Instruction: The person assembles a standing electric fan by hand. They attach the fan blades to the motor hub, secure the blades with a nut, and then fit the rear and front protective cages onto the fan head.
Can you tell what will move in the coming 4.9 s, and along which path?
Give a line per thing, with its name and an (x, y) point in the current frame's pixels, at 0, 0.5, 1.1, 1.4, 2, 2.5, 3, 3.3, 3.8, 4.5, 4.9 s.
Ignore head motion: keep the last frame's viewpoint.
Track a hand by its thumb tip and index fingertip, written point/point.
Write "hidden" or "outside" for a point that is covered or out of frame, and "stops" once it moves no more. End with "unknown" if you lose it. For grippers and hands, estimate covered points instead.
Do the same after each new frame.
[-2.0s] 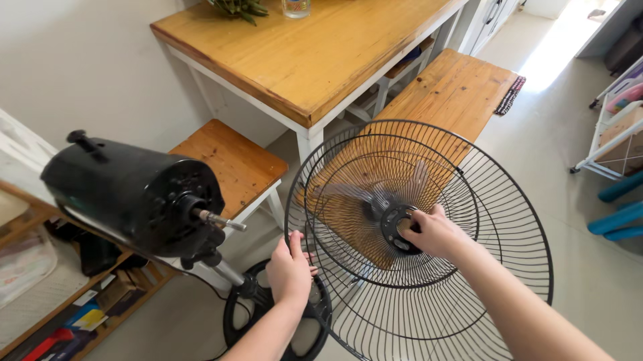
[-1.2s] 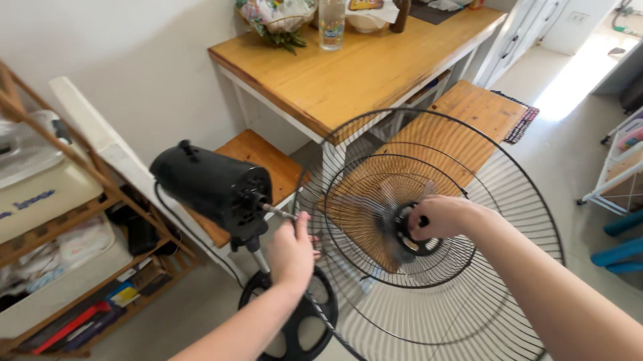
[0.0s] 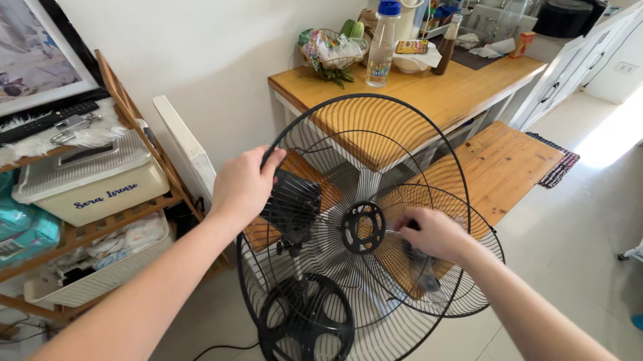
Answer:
black wire rear fan cage: (363, 228) (355, 222) (348, 226) (327, 219) (300, 209) (299, 208) (297, 212) (296, 207) (296, 216) (298, 210) (302, 206)
black plastic lock nut: (412, 226) (392, 228) (368, 231) (356, 233) (333, 220) (321, 211) (317, 208) (312, 204) (313, 208) (308, 202) (312, 203)
left hand: (284, 153)/(278, 166) (264, 158)/(260, 158) (286, 144)/(272, 145) (284, 124)/(265, 129) (280, 119)/(264, 122) (281, 121)/(263, 126) (286, 119)/(269, 129) (291, 124)/(271, 129) (302, 126)/(283, 128) (304, 128)/(286, 108) (313, 130)/(292, 126)
right hand: (398, 232)/(396, 227) (367, 226)/(359, 219) (347, 235)/(345, 230) (340, 242)/(341, 226) (320, 226)/(325, 213) (309, 217)/(321, 202) (303, 216)/(321, 197) (299, 213)/(319, 195) (297, 211)/(318, 195) (300, 213)/(323, 198) (303, 216)/(319, 196)

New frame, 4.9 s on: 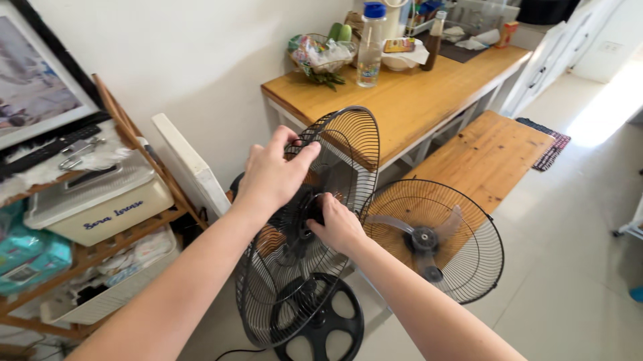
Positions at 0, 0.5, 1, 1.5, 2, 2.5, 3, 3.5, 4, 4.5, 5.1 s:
left hand: (317, 147)/(295, 143) (317, 153)/(296, 146) (316, 152)/(296, 149) (315, 153)/(294, 146) (310, 156)/(288, 153) (319, 155)/(294, 150) (327, 160)/(302, 150) (327, 144)/(303, 136) (306, 143)/(292, 142) (296, 166)/(275, 144) (331, 231)/(326, 206)
right hand: (310, 223)/(323, 202) (312, 223)/(325, 205) (313, 224)/(324, 204) (312, 220)/(322, 202) (309, 218)/(323, 201) (309, 221)/(325, 201) (310, 221)/(328, 192) (311, 219)/(328, 192) (308, 221)/(324, 193) (307, 220)/(324, 193) (314, 215)/(317, 189)

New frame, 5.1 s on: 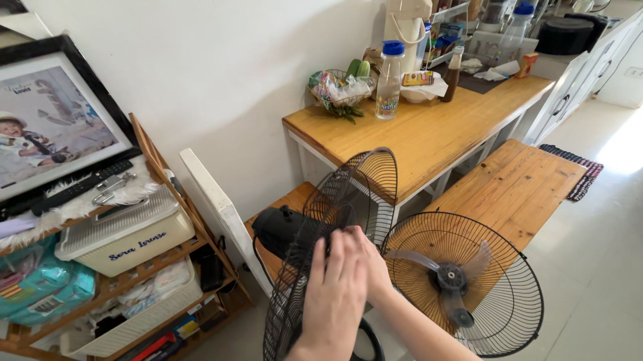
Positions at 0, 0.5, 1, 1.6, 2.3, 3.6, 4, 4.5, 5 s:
black plastic lock nut: (342, 248) (340, 247) (339, 250) (348, 254) (362, 259) (381, 264) (372, 270) (348, 265) (341, 252)
left hand: (356, 278)/(350, 250) (314, 309)/(312, 265) (314, 315)/(320, 267) (318, 307)/(330, 251) (300, 311)/(316, 257) (308, 307)/(317, 261) (313, 308)/(313, 264) stops
right hand: (336, 255)/(339, 228) (329, 255)/(340, 224) (327, 260)/(338, 226) (336, 261)/(339, 223) (352, 276)/(352, 241) (388, 281)/(374, 246) (367, 290)/(372, 258) (338, 282)/(353, 250) (329, 274)/(346, 242)

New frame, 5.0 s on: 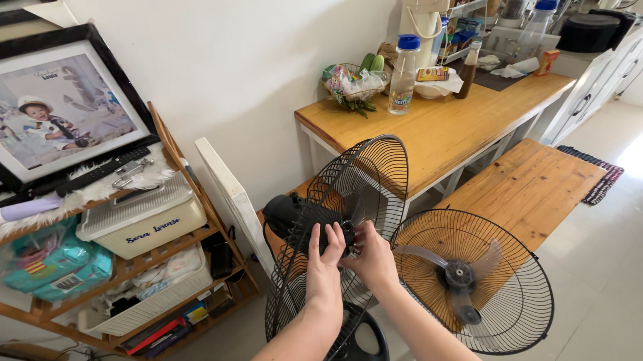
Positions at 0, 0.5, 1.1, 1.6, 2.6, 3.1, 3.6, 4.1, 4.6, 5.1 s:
left hand: (323, 291)/(325, 248) (324, 282)/(327, 242) (324, 286)/(329, 242) (323, 286)/(327, 241) (314, 292)/(333, 245) (314, 291)/(329, 247) (324, 286)/(329, 245) (313, 300)/(330, 253) (317, 294)/(323, 250) (316, 295)/(325, 248)
right hand: (338, 262)/(356, 232) (341, 262)/(350, 231) (341, 254)/(352, 229) (339, 253)/(348, 232) (339, 258)/(358, 238) (343, 265)/(347, 238) (341, 262)/(348, 235) (351, 251)/(364, 225) (350, 262)/(350, 244) (359, 252)/(348, 248)

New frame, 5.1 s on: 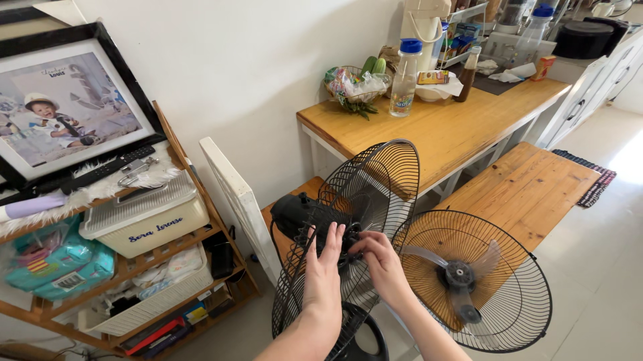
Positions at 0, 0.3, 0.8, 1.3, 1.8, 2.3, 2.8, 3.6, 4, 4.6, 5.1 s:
black wire rear fan cage: (350, 243) (350, 241) (348, 240) (350, 240) (350, 241) (349, 241) (349, 237) (349, 236) (349, 232) (354, 247) (358, 259)
left hand: (323, 294)/(332, 247) (324, 290)/(333, 246) (329, 293)/(334, 247) (322, 301)/(329, 257) (326, 293)/(329, 252) (325, 291)/(330, 250) (326, 292)/(327, 257) (336, 280)/(341, 242) (358, 253)/(358, 224) (360, 234)/(362, 204) (356, 218)/(378, 177)
right hand: (365, 251)/(354, 247) (352, 257)/(362, 230) (349, 247)/(364, 232) (366, 230)/(363, 242) (371, 234)/(373, 236) (381, 227)/(374, 258) (374, 231)/(364, 257) (352, 252)/(370, 245) (360, 255)/(364, 236) (355, 264)/(357, 247) (352, 267)/(366, 248)

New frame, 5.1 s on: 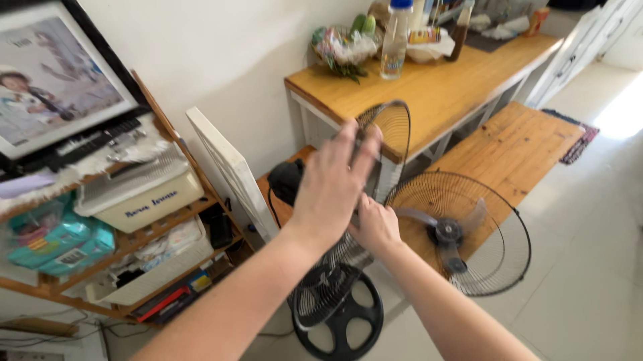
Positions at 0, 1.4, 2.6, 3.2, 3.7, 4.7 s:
black wire rear fan cage: (352, 213) (349, 209) (355, 194) (348, 194) (350, 197) (352, 214)
black plastic lock nut: hidden hidden (357, 189) (353, 191) (353, 192) (356, 202)
left hand: (348, 173)/(369, 129) (349, 175)/(354, 125) (341, 176)/(354, 127) (339, 175)/(350, 124) (340, 174)/(352, 122) (346, 174)/(357, 127)
right hand: (346, 224)/(360, 207) (349, 219)/(358, 190) (352, 203)/(365, 189) (347, 207)/(361, 189) (344, 208)/(361, 191) (353, 199)/(355, 201)

